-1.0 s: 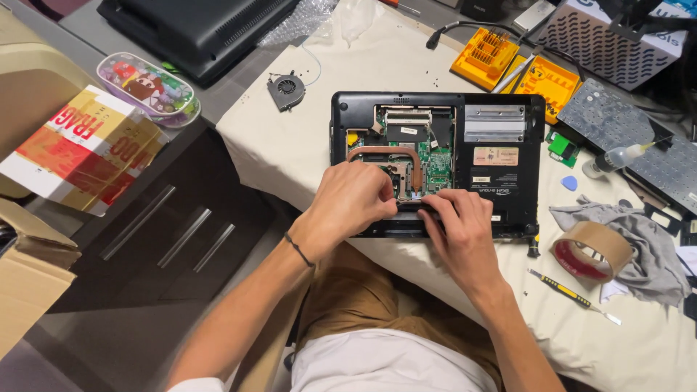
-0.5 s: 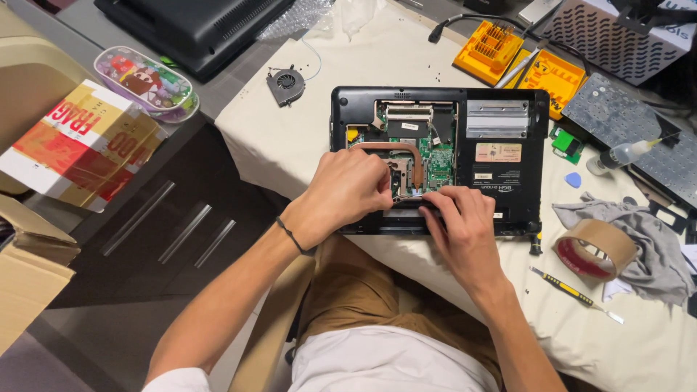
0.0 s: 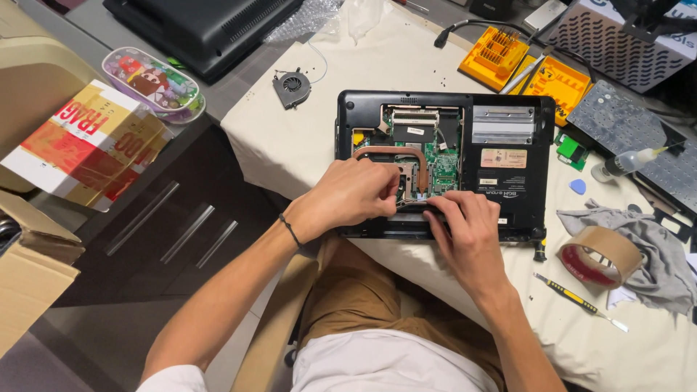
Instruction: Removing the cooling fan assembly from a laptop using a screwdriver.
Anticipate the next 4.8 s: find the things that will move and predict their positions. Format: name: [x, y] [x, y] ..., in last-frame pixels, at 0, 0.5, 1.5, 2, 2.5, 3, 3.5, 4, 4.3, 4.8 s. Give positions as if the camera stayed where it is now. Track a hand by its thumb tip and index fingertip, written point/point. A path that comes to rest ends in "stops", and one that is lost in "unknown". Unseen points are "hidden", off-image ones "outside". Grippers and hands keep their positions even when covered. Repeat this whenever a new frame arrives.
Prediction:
left hand: [391, 200]/[388, 202] [385, 208]/[386, 208] [377, 205]/[375, 199] [369, 205]/[369, 201] [366, 204]/[372, 200] [382, 206]/[380, 203] [398, 204]/[395, 203] [395, 205]/[389, 200] [396, 200]/[379, 190] [382, 208]/[392, 208]

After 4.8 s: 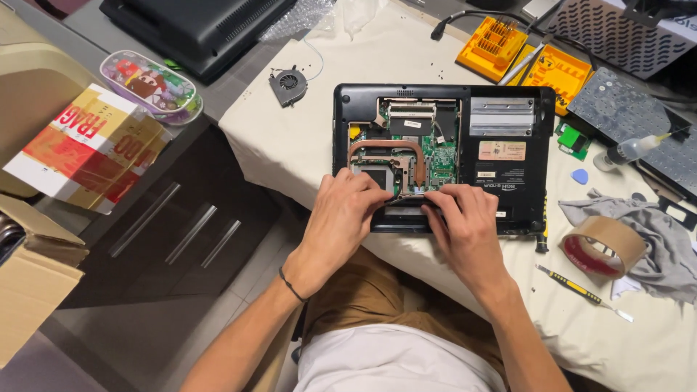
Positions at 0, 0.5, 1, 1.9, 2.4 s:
black laptop with exposed motherboard: [441, 159] [441, 159] [441, 159] [439, 159] [456, 140]
left hand: [379, 204]/[389, 203] [385, 217]/[391, 209] [374, 215]/[385, 205] [353, 175]/[341, 150] [349, 156]/[339, 129]
right hand: [427, 205]/[428, 196] [425, 207]/[428, 198] [425, 219]/[426, 198] [531, 174]/[551, 155] [551, 166]/[582, 132]

